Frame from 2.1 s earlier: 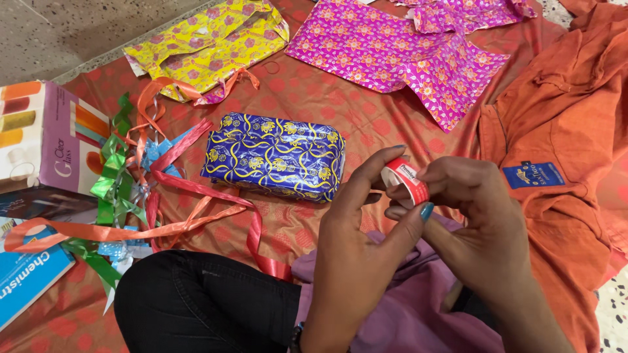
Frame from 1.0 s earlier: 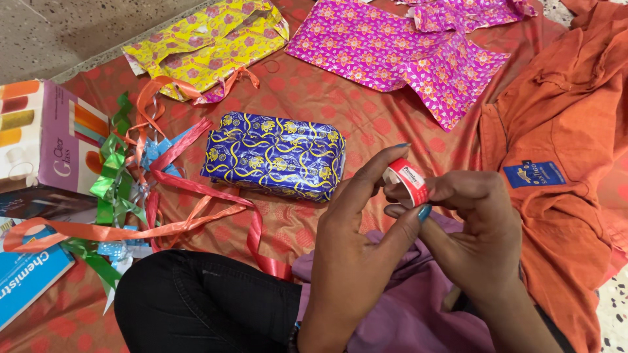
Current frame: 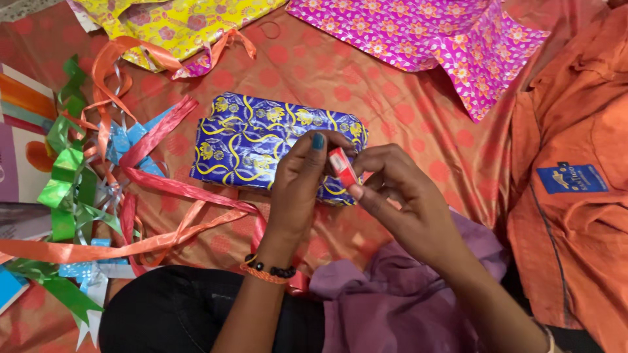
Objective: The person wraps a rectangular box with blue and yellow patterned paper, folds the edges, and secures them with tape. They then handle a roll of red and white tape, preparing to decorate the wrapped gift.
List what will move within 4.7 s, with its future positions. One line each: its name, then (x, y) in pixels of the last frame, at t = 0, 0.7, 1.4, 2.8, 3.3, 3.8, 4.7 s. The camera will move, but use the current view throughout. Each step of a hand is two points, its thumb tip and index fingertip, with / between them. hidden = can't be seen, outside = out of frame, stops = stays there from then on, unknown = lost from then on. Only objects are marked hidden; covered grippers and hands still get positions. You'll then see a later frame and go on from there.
red and white tape roll: (342, 168) (329, 173) (325, 174) (343, 159) (338, 167) (336, 173) (333, 152)
left hand: (323, 138)/(344, 145) (304, 144)/(327, 157) (295, 142)/(321, 162) (331, 177)/(329, 143) (332, 177)/(330, 154) (323, 169)/(329, 156) (321, 161)/(319, 149)
right hand: (357, 193)/(354, 175) (339, 188)/(326, 176) (338, 188)/(323, 174) (358, 174)/(348, 160) (353, 181)/(347, 170) (351, 184)/(344, 174) (337, 185)/(336, 163)

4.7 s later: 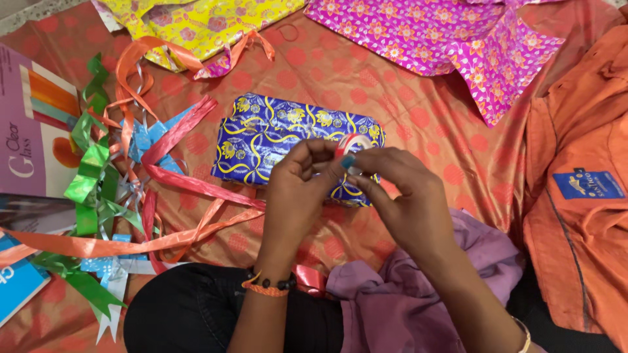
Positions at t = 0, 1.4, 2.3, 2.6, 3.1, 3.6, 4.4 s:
red and white tape roll: (354, 149) (426, 195) (411, 196) (405, 212) (427, 206) (442, 218) (444, 222)
left hand: (341, 158)/(339, 146) (391, 190)/(400, 184) (395, 202)/(383, 172) (378, 194)/(376, 176) (415, 214)/(413, 180) (432, 238)/(436, 210) (431, 243)/(433, 217)
right hand: (358, 183)/(358, 161) (460, 224)/(452, 198) (447, 214)/(454, 183) (433, 240)/(425, 213) (448, 213)/(434, 188) (456, 222)/(440, 190) (467, 215)/(441, 186)

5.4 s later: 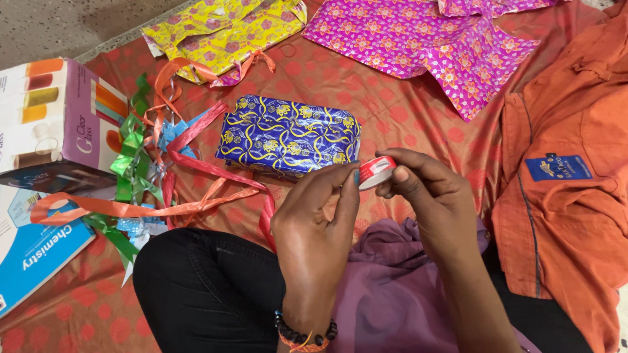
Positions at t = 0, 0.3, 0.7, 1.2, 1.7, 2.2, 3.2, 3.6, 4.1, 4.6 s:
red and white tape roll: (376, 173) (381, 168) (389, 177) (382, 174) (372, 175) (378, 172) (376, 165) (381, 164) stops
left hand: (353, 177)/(350, 166) (367, 189)/(365, 165) (377, 204)/(373, 180) (371, 189)/(365, 159) (362, 164)/(372, 143) (367, 158)/(379, 143) (354, 175)/(360, 140) (374, 176)/(369, 149) (377, 177)/(372, 152) (366, 177)/(373, 154)
right hand: (397, 172)/(385, 155) (410, 167)/(387, 152) (414, 172)/(390, 151) (412, 178)/(400, 155) (382, 209)/(402, 170) (392, 202)/(416, 164) (397, 189)/(395, 161) (403, 181)/(397, 160) (403, 181)/(399, 158) (409, 177)/(408, 152)

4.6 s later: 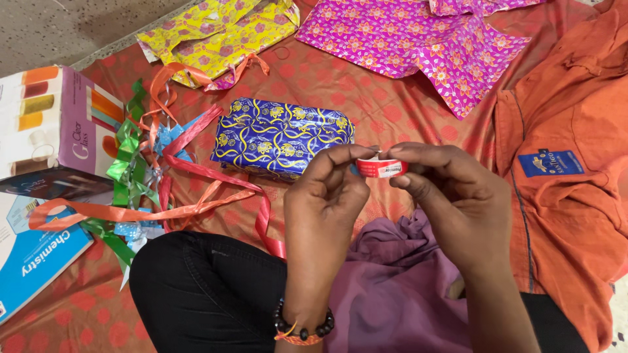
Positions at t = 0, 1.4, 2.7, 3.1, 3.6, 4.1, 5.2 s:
red and white tape roll: (380, 166) (383, 163) (386, 163) (385, 165) (382, 166) (389, 164) (407, 156)
left hand: (361, 176)/(368, 153) (379, 176)/(376, 149) (387, 170)/(379, 149) (377, 172)/(378, 149) (371, 174)/(375, 152) (366, 167)/(377, 151) (393, 182)/(391, 160)
right hand: (404, 177)/(403, 151) (406, 178)/(404, 154) (410, 176)/(409, 155) (406, 178)/(406, 154) (404, 178)/(404, 155) (411, 175)/(411, 151) (419, 161)/(415, 129)

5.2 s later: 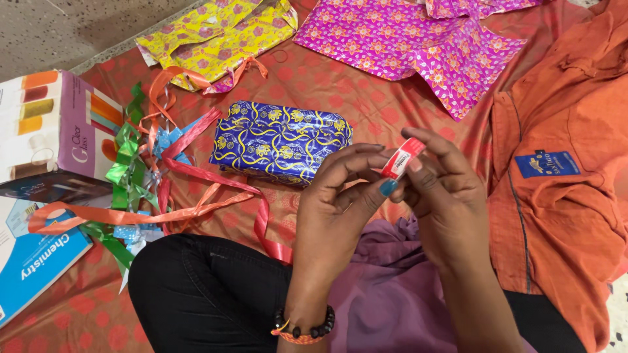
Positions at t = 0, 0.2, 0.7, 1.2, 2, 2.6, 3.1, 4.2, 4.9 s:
red and white tape roll: (402, 159) (405, 166) (409, 165) (405, 166) (399, 175) (395, 173) (398, 170) (392, 170) (352, 174)
left hand: (389, 184)/(387, 163) (401, 193)/(400, 171) (400, 195)/(404, 168) (383, 179)/(391, 164) (389, 181)/(391, 163) (377, 184)/(388, 165) (387, 177)/(389, 159) (378, 178)/(386, 154) (337, 183)/(346, 154)
right hand: (415, 164)/(411, 132) (415, 164)/(396, 146) (415, 162)/(395, 147) (419, 177)/(413, 144) (421, 182)/(416, 158) (415, 183)/(413, 160) (420, 179)/(416, 156) (411, 180)/(409, 159) (362, 192)/(361, 177)

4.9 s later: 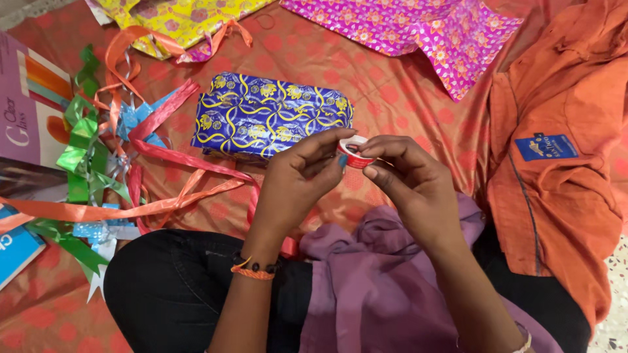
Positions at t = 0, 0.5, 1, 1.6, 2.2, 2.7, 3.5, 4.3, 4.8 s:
red and white tape roll: (357, 152) (329, 127) (329, 102) (321, 110) (324, 114) (327, 126) (344, 133) (344, 144) (344, 142)
left hand: (340, 162)/(349, 130) (312, 131)/(324, 101) (321, 121)/(306, 102) (302, 108)/(301, 103) (307, 115)/(306, 111) (299, 120)/(297, 117) (282, 120)/(296, 107) (323, 141)/(325, 139) (322, 143)/(324, 135)
right hand: (370, 172)/(369, 155) (342, 146)/(339, 131) (341, 125)/(340, 110) (330, 129)/(327, 118) (333, 132)/(330, 122) (345, 138)/(340, 128) (362, 135)/(354, 131) (361, 146)/(349, 140) (362, 139)/(352, 137)

